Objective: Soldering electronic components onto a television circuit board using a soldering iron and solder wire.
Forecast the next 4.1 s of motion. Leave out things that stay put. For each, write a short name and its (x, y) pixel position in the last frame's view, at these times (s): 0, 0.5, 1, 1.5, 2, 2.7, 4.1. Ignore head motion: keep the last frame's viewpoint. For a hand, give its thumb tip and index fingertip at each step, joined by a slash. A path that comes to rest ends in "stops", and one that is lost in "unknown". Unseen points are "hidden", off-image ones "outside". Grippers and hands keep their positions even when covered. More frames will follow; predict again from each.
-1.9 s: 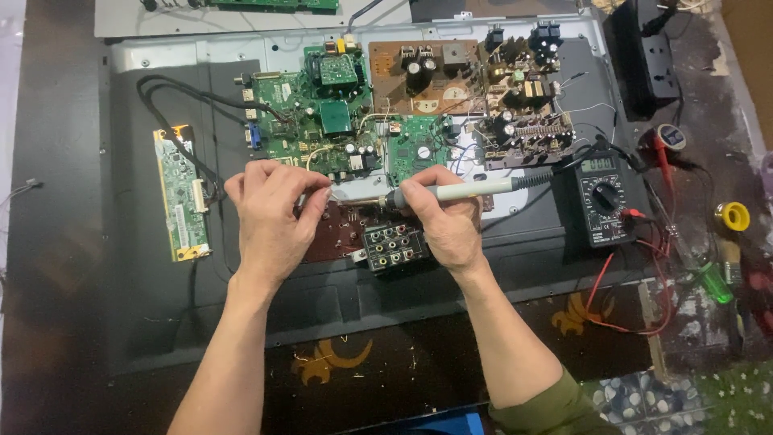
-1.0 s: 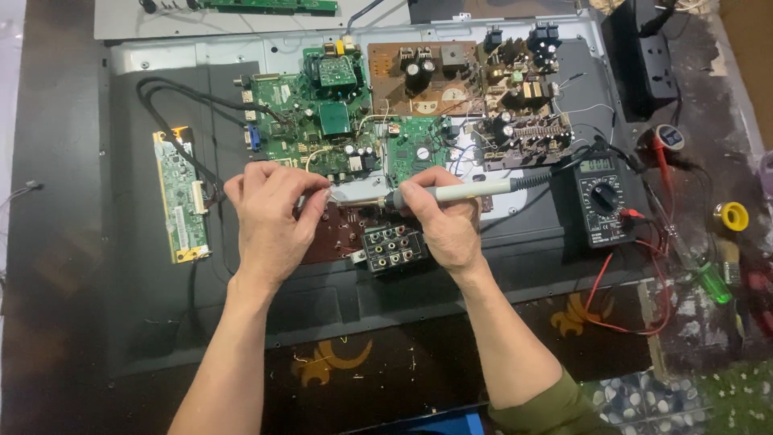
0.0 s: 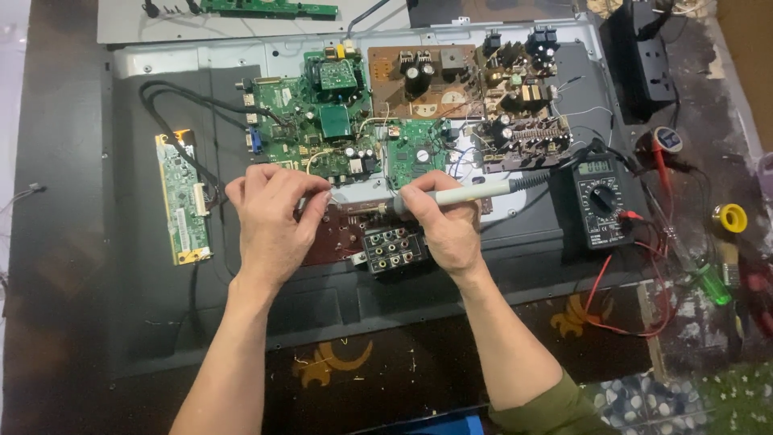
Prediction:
right hand: (396, 187)/(394, 198) (385, 202)/(384, 202) (392, 187)/(392, 193) (399, 183)/(397, 194) stops

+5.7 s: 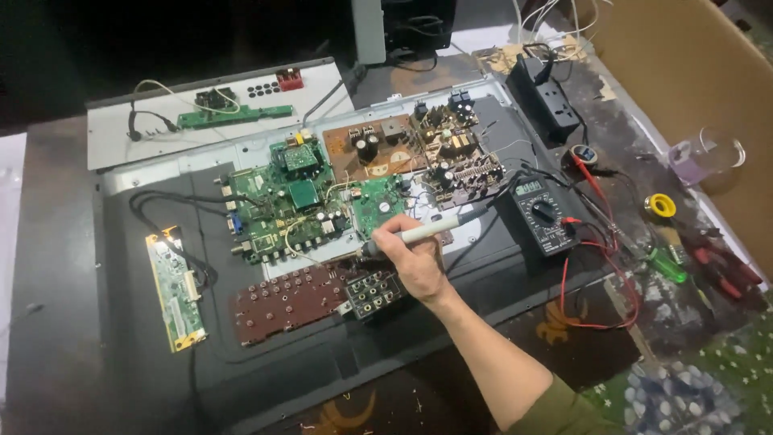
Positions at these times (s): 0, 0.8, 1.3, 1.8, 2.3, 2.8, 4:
thin solder wire: hidden hidden hidden hidden (312, 281) (319, 262) (314, 268)
left hand: (168, 271)/(171, 292) (70, 383)/(57, 419) unknown

